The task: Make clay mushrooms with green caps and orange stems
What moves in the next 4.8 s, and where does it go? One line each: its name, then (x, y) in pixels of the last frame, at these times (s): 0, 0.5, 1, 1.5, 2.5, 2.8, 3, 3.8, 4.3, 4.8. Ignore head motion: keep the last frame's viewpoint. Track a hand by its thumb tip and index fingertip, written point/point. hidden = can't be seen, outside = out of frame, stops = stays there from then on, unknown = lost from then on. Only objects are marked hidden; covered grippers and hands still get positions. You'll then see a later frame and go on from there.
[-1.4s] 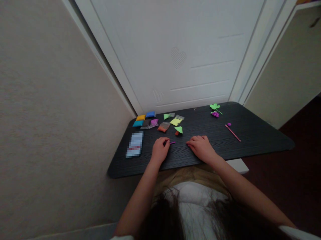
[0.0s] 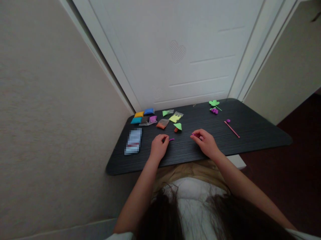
small purple clay piece: (192, 136) (189, 139) (189, 140) (185, 144) (188, 145) (189, 146) (188, 145) (188, 143) hidden hidden
right hand: (193, 136)/(193, 136) (190, 140)/(191, 139) (190, 139)/(191, 140) (186, 147)/(184, 144) (189, 147)/(189, 147) (191, 150)/(189, 146) (193, 156)/(188, 146) (192, 155)/(188, 145) (191, 155)/(186, 145) (190, 157)/(185, 146)

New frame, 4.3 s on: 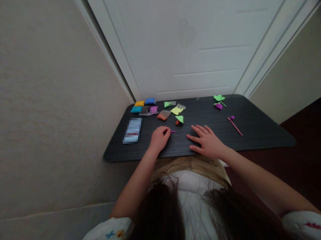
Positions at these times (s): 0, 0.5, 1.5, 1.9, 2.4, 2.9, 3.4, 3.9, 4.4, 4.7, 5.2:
pink plastic clay knife: (199, 129) (199, 129) (199, 129) (199, 129) (199, 129) (200, 130) (201, 132) (205, 128) (195, 130) (193, 134) (192, 134)
left hand: (170, 130)/(171, 132) (170, 130)/(172, 132) (170, 130)/(172, 132) (171, 130)/(171, 132) (170, 130)/(172, 132) (174, 135)/(175, 132) (173, 133)/(174, 130) (187, 134)/(188, 134) stops
right hand: (192, 149)/(188, 138) (191, 151)/(186, 139) (190, 148)/(186, 136) (189, 149)/(185, 136) (189, 149)/(185, 137) (189, 146)/(186, 134) (205, 136)/(202, 129) (209, 130)/(209, 133) (200, 138)/(197, 131) (198, 140)/(194, 132) (198, 142)/(194, 134)

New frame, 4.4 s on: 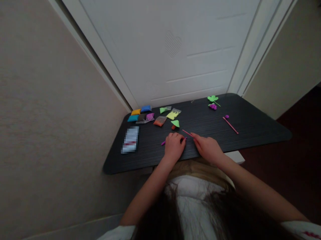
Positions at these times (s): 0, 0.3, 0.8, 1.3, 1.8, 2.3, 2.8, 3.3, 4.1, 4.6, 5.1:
pink plastic clay knife: (190, 134) (188, 138) (187, 139) (187, 139) (187, 139) (193, 133) hidden hidden (196, 138) stops
tiny purple clay bit: hidden hidden hidden hidden hidden hidden (186, 136) (192, 132) hidden hidden hidden
right hand: (195, 141)/(192, 134) (193, 143)/(189, 136) (194, 145)/(189, 137) (193, 147)/(189, 138) (193, 147)/(189, 138) (200, 140)/(194, 132) (190, 138)/(186, 135) (194, 133)/(191, 132) (211, 137)/(206, 134) (215, 143)/(217, 138) (216, 145)/(217, 140)

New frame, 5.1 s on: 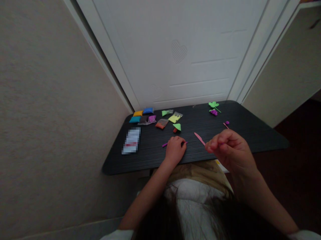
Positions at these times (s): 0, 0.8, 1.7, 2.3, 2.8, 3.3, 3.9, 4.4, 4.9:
tiny purple clay bit: hidden hidden (202, 140) (202, 140) (219, 156) (217, 160) (195, 139) stops
left hand: (185, 143)/(186, 144) (185, 143)/(186, 144) (186, 143)/(186, 143) (186, 143)/(186, 143) (186, 143)/(186, 144) (186, 143)/(186, 143) (183, 140)/(185, 142) (183, 140)/(184, 141) (173, 138)/(173, 138)
right hand: (220, 148)/(221, 143) (220, 140)/(216, 141) (204, 141)/(206, 139) (204, 143)/(205, 139) (212, 163)/(218, 155) (211, 165)/(213, 157) (197, 140)/(195, 138) (194, 143)/(192, 141) (204, 134)/(201, 134)

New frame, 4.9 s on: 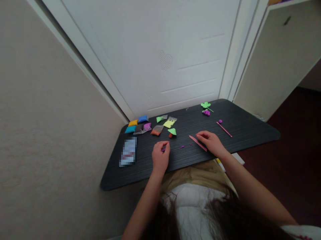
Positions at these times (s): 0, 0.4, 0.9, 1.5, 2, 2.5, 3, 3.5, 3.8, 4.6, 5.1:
pink plastic clay knife: (198, 143) (198, 137) stops
bag of pale yellow clay: (170, 122) (170, 122) (171, 121) (178, 105) (186, 144) (173, 145) (180, 146) (178, 152) (174, 149) (174, 157) (177, 157)
left hand: (169, 144)/(169, 143) (164, 148)/(166, 148) (167, 122)/(165, 122) (177, 113)/(176, 104) (177, 153)/(184, 138) (182, 164)/(180, 158) (180, 163)/(182, 166) (177, 170)/(179, 177) (179, 170)/(182, 170) (174, 156)/(170, 150) (177, 156)/(173, 152)
right hand: (198, 136)/(196, 136) (202, 139)/(202, 140) (203, 138)/(203, 139) (204, 137)/(202, 137) (196, 150)/(192, 149) (189, 157)/(191, 159) (184, 168)/(191, 171) (191, 161)/(196, 169) (189, 159)/(195, 161) (188, 161)/(180, 154) (186, 159)/(182, 158)

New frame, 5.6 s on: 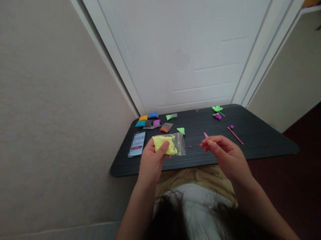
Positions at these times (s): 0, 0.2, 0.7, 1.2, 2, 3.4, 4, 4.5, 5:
bag of pale yellow clay: (169, 144) (154, 137) (161, 138) (163, 138) (164, 135) stops
left hand: (168, 142)/(167, 139) (155, 137)/(153, 135) (161, 140)/(149, 132) (164, 142)/(163, 137) (166, 142)/(170, 140) (166, 137)/(169, 133) (167, 136)/(169, 131) stops
right hand: (210, 145)/(207, 146) (206, 146)/(208, 146) (206, 142)/(201, 137) (207, 139)/(206, 145) (205, 142)/(205, 142) stops

